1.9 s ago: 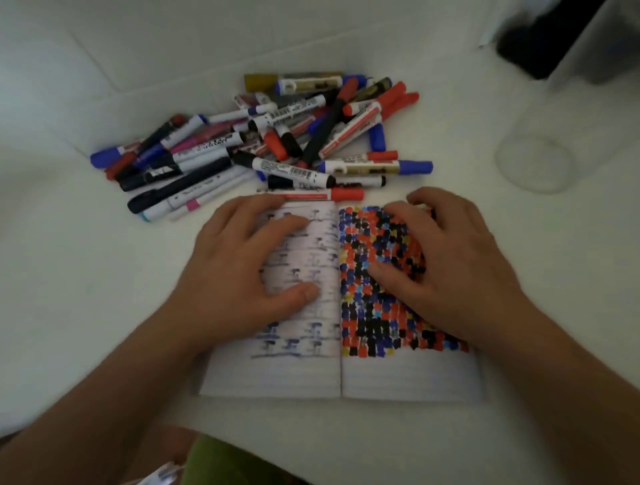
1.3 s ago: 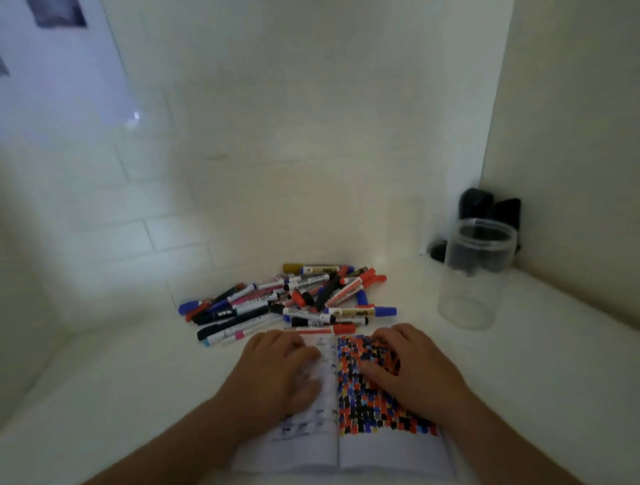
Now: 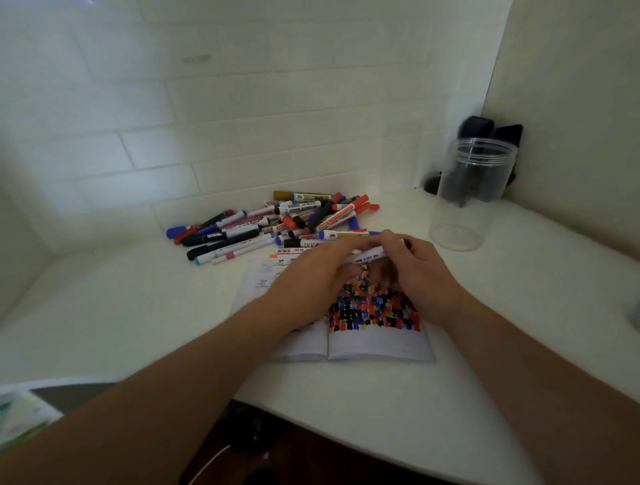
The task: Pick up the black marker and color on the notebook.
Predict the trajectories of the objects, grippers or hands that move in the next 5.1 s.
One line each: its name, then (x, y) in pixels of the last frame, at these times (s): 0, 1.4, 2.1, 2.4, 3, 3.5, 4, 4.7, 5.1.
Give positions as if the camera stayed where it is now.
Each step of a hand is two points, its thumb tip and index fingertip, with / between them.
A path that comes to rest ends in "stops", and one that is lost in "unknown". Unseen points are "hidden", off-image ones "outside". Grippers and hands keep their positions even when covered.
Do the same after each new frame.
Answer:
black-capped marker with white barrel: (372, 254) (434, 274) (422, 280) (421, 280) (423, 280) (421, 281) (399, 265) (376, 277) (369, 280)
left hand: (357, 263)/(369, 241) (369, 330)/(367, 299) (365, 336)/(369, 302) (367, 336)/(369, 301) (366, 334)/(368, 299) (366, 334)/(370, 299) (327, 280)/(325, 264) (342, 287)/(347, 277) (334, 286)/(341, 277)
right hand: (384, 231)/(364, 257) (393, 295)/(404, 295) (385, 300)/(397, 301) (386, 299)/(400, 301) (386, 300)/(399, 301) (385, 301)/(401, 301) (413, 263)/(387, 261) (391, 272)/(383, 274) (385, 275)/(376, 275)

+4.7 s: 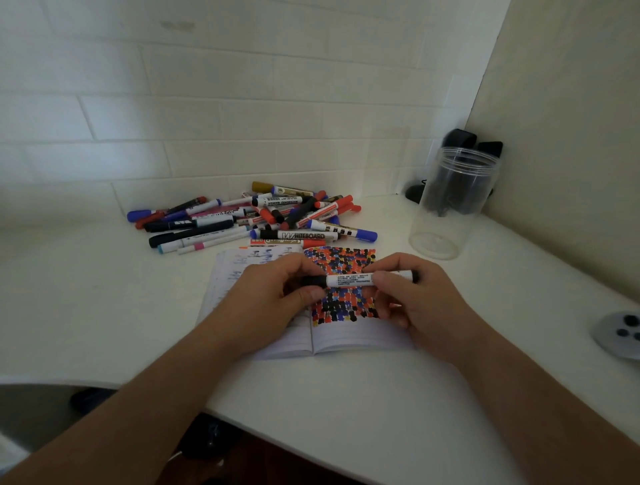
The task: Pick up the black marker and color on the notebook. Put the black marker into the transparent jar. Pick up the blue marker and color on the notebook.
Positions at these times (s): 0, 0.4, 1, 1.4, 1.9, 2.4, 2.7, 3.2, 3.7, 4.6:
black-capped marker with white barrel: (357, 279) (350, 282) (509, 138) (460, 197) (445, 217) stops
blue-capped marker: (342, 230) (342, 230) (342, 230) (342, 230) (342, 230) (341, 232) (382, 221) (398, 268) (390, 268) (408, 277)
left hand: (321, 288)/(326, 277) (311, 286)/(321, 277) (331, 296)/(336, 270) (330, 296)/(337, 275) (332, 296)/(337, 278) (331, 295)/(338, 281) (332, 302)/(340, 289) (362, 307)/(369, 264) (374, 298)/(357, 278) (339, 300)/(344, 283)
right hand: (373, 275)/(365, 276) (367, 278)/(358, 277) (536, 129)/(580, 105) (474, 159)/(462, 171) (454, 148)/(455, 141) (363, 235)/(360, 232) (371, 245)/(366, 244) (366, 270)/(371, 270) (360, 263)/(378, 274) (371, 284)/(386, 290)

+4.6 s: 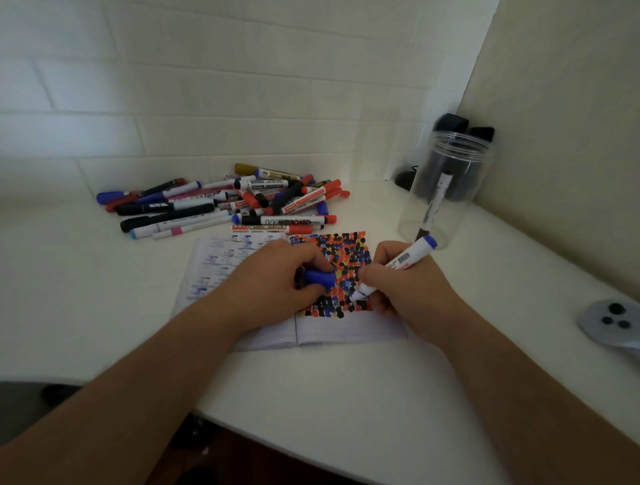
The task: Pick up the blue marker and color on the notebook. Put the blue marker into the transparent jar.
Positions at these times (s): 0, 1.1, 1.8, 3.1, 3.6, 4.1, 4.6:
blue-capped marker: (398, 264) (389, 272) (392, 269) (354, 257) (357, 253) (365, 249) (509, 88)
left hand: (325, 288)/(331, 271) (324, 288)/(331, 271) (325, 287)/(331, 272) (326, 265)/(331, 250) (306, 248)/(312, 248) (316, 258)/(324, 257) (308, 251)/(320, 249)
right hand: (359, 272)/(375, 278) (352, 287)/(371, 290) (358, 279)/(375, 284) (384, 238)/(361, 243) (388, 236)/(368, 250) (391, 224)/(392, 225) (534, 51)/(562, 38)

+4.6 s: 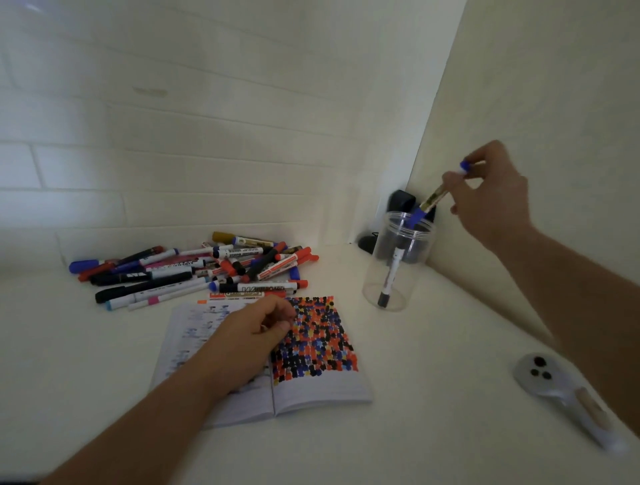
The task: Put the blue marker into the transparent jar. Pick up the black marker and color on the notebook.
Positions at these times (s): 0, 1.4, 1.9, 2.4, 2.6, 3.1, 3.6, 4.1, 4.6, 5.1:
blue-capped marker: (438, 194) (394, 275) stops
black whiteboard marker: (258, 287) (313, 282) (324, 319) (319, 340) (319, 342) (369, 314) (388, 329) (372, 337) stops
left hand: (284, 320)/(295, 319) (278, 304)/(257, 283) (289, 315)/(291, 309) (297, 339)/(298, 334) (297, 343)/(296, 338) (297, 333)/(296, 326) (306, 363)/(305, 351) stops
right hand: (451, 169)/(468, 164) (331, 291)/(325, 291) (340, 324)/(334, 312) (305, 340)/(296, 330) (303, 344)/(294, 333) (366, 322)/(364, 320) (348, 347)/(352, 345) (336, 353)/(352, 359) stops

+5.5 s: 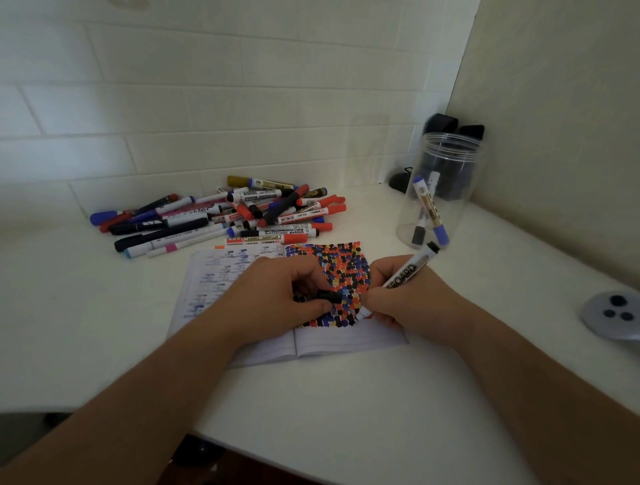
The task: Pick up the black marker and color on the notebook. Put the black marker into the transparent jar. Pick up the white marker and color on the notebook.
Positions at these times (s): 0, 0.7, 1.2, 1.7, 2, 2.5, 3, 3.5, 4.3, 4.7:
black whiteboard marker: (402, 274) (422, 254) (383, 265) (357, 260) (355, 259) (488, 98) (429, 204) stops
thin white marker with orange band: (246, 246) (246, 246) (246, 246) (246, 246) (246, 246) (246, 246) (246, 246) hidden hidden (292, 223)
left hand: (331, 305)/(328, 291) (321, 279)/(323, 271) (324, 284)/(324, 274) (306, 274)/(311, 272) (306, 274)/(308, 273) (313, 261)/(325, 260) (313, 259)/(322, 269) (274, 225)/(281, 227) (223, 236)/(235, 227) (269, 228)/(290, 223)
right hand: (362, 297)/(379, 301) (379, 262)/(395, 264) (365, 260)/(359, 270) (383, 239)/(347, 256) (382, 237)/(346, 259) (528, 68)/(568, 57) (465, 136)/(459, 153) (358, 218)/(350, 220) (353, 244)/(344, 251) (352, 230)/(346, 224)

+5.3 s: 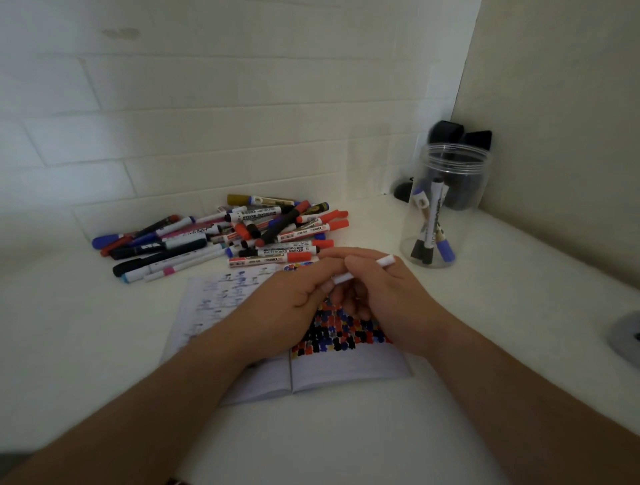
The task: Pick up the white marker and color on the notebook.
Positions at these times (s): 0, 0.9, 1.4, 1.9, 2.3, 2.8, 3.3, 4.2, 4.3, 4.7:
thin white marker with orange band: (350, 275) (387, 291) (398, 303) (405, 308) (402, 311) (403, 310) (404, 307) (383, 299) (382, 300) (369, 297)
left hand: (330, 278)/(356, 270) (323, 316)/(322, 291) (334, 325)/(337, 315) (335, 325)/(336, 314) (334, 326)/(335, 316) (334, 326)/(336, 316) (333, 325)/(335, 314) (330, 307)/(339, 299) stops
right hand: (351, 254)/(322, 257) (349, 316)/(369, 313) (359, 313)/(372, 318) (369, 320)/(385, 329) (368, 327)/(385, 332) (369, 326)/(387, 332) (372, 318)/(387, 326) (391, 286)/(373, 297) (391, 290)/(370, 298) (386, 281)/(354, 295)

